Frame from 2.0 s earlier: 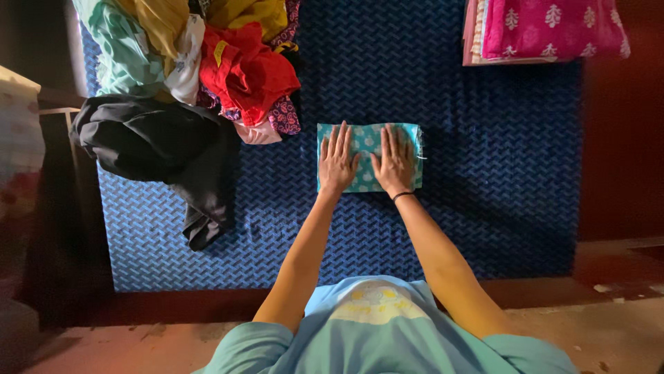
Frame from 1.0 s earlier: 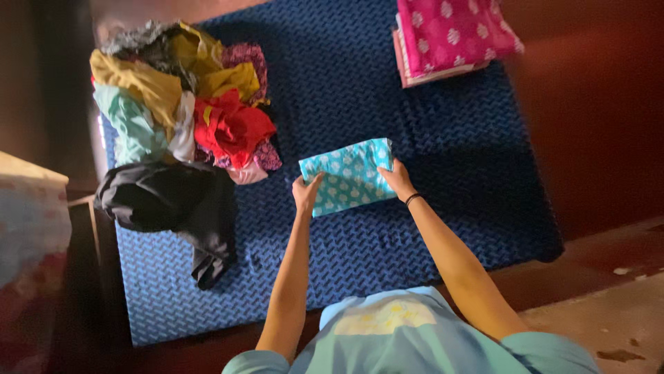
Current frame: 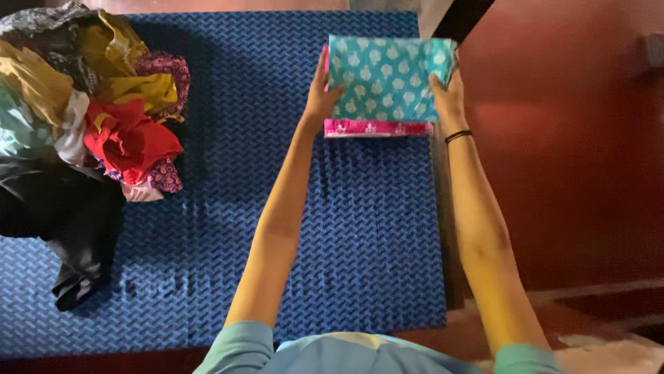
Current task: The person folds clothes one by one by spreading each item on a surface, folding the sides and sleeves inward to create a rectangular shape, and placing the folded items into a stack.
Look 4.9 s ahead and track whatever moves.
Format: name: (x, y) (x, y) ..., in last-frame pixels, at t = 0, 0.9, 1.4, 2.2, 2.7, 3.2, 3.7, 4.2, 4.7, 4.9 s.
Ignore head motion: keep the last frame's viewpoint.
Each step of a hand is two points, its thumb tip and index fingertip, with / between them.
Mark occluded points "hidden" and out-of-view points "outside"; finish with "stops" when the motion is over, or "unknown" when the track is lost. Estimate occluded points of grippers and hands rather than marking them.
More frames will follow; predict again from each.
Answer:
teal floral cloth: (388, 80) (380, 89) (391, 94) stops
mint green lace top: (21, 127) (21, 127) (21, 127) (21, 127) (21, 127) (21, 127) (21, 127) (21, 127) (32, 108) (39, 108)
left hand: (343, 89)/(326, 54) (370, 78)/(371, 52) (370, 82)/(347, 53) (300, 184)/(298, 175) (253, 228)/(251, 219) (229, 235)/(228, 225) (165, 206)/(163, 197) (80, 132)/(63, 121) (86, 120)/(63, 118) (70, 121)/(58, 118)
right hand: (429, 78)/(436, 67) (379, 77)/(387, 56) (375, 80)/(395, 56) (317, 183)/(312, 176) (270, 233)/(264, 225) (249, 229)/(243, 217) (198, 185)/(191, 172) (113, 110)/(110, 92) (84, 100)/(86, 80) (100, 94)/(95, 83)

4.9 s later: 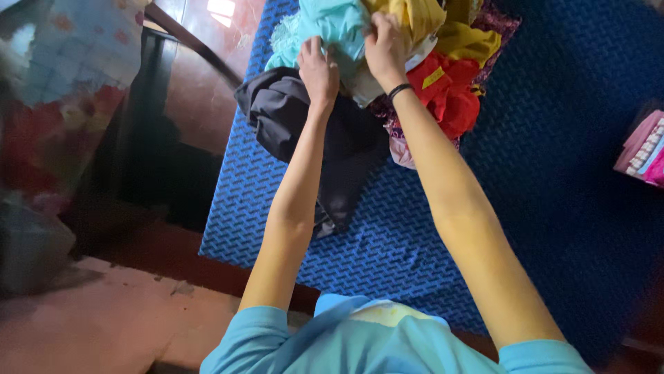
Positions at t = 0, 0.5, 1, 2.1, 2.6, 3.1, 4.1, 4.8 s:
mint green lace top: (330, 29) (453, 99) (540, 281) (494, 235) (489, 239) (487, 240) (508, 261) (559, 281)
left hand: (330, 50)/(320, 41) (443, 77)/(430, 45) (546, 193)/(543, 186) (469, 259)/(464, 241) (430, 224)/(417, 217) (411, 225)/(403, 212) (444, 267)/(450, 245) (485, 219)/(487, 188)
right hand: (369, 31)/(375, 17) (490, 63)/(489, 51) (610, 210)/(616, 205) (468, 248)/(468, 240) (492, 264)/(512, 254) (520, 266)/(530, 262) (501, 280)/(523, 267) (624, 275)/(633, 258)

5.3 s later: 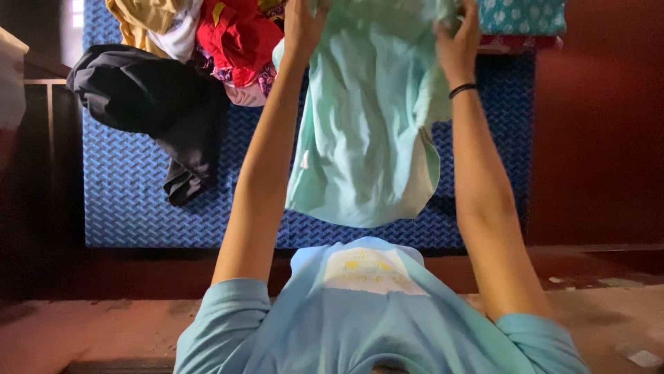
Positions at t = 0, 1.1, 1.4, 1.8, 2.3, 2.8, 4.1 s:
mint green lace top: (368, 109) (358, 116) (356, 118) (358, 119) (363, 118) (365, 116) (371, 131)
left hand: (325, 3)/outside (306, 114)/(303, 110) (314, 68)/(315, 61) (314, 48)/(313, 42) (318, 49)/(318, 41) (355, 26)/(351, 21) (356, 52)/(360, 44)
right hand: (440, 21)/outside (402, 113)/(416, 106) (392, 85)/(407, 72) (411, 60)/(415, 58) (419, 50)/(424, 48) (383, 43)/(386, 17) (419, 85)/(418, 72)

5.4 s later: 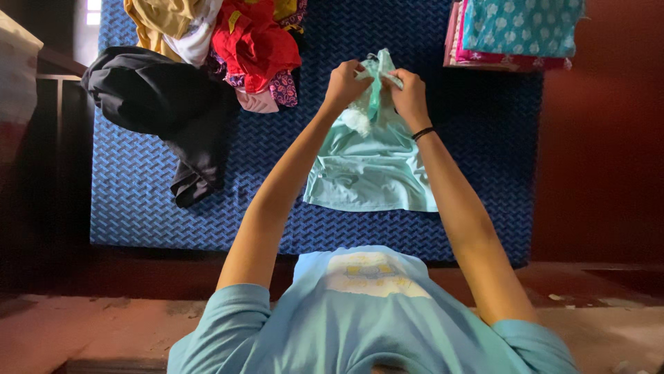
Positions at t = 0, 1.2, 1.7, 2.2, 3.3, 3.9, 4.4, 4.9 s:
mint green lace top: (371, 143) (386, 120) (371, 89) (367, 109) (361, 112) (362, 99) (367, 82) (392, 47)
left hand: (371, 79)/(363, 72) (342, 82)/(344, 67) unknown
right hand: (385, 79)/(390, 75) (462, 69)/(449, 60) (454, 15)/outside (404, 144)/(411, 137) (373, 155)/(377, 131) (389, 116)/(390, 112) (422, 72)/(421, 67) (443, 58)/(444, 55)

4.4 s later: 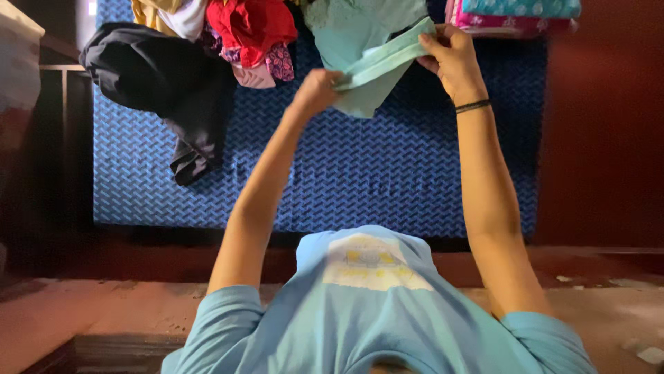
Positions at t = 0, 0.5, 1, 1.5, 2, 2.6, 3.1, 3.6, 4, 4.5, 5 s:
mint green lace top: (368, 52) (393, 14) (356, 98) (356, 101) (351, 98) (354, 103) (358, 71) (359, 81) stops
left hand: (346, 90)/(349, 76) (340, 22)/(344, 2) (343, 156)/(341, 150) (328, 83)/(319, 78) (317, 57)/(302, 55) (339, 13)/(343, 9) outside outside outside (332, 7)/(324, 4) outside
right hand: (423, 34)/(422, 29) (446, 21)/(447, 18) (395, 145)/(394, 141) (385, 78)/(401, 70) (403, 60)/(415, 48) (412, 31)/(419, 21) (396, 17)/(398, 19) (376, 39)/(380, 28) (357, 50)/(360, 21) (371, 18)/(382, 2) (372, 16)/(372, 7)

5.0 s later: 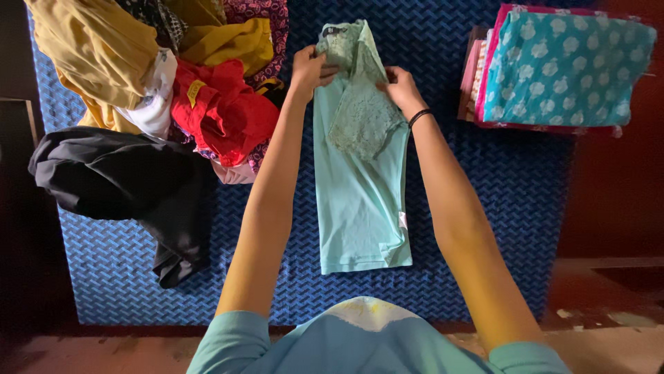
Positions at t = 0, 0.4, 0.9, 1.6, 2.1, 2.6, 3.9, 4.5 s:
mint green lace top: (361, 151) (364, 174) (363, 189) (363, 187) (363, 187) (363, 187) (373, 186) (370, 193)
left hand: (323, 54)/(327, 49) (321, 89)/(325, 94) (336, 169)/(320, 158) (359, 153)/(358, 131) (350, 165)/(330, 134) (348, 170)/(326, 141) (336, 175)/(339, 169) (324, 217)/(334, 216)
right hand: (378, 85)/(378, 71) (399, 127)/(398, 106) (385, 163)/(393, 157) (356, 148)/(367, 126) (375, 157)/(394, 131) (369, 168)/(393, 138) (407, 167)/(413, 153) (411, 213)/(402, 211)

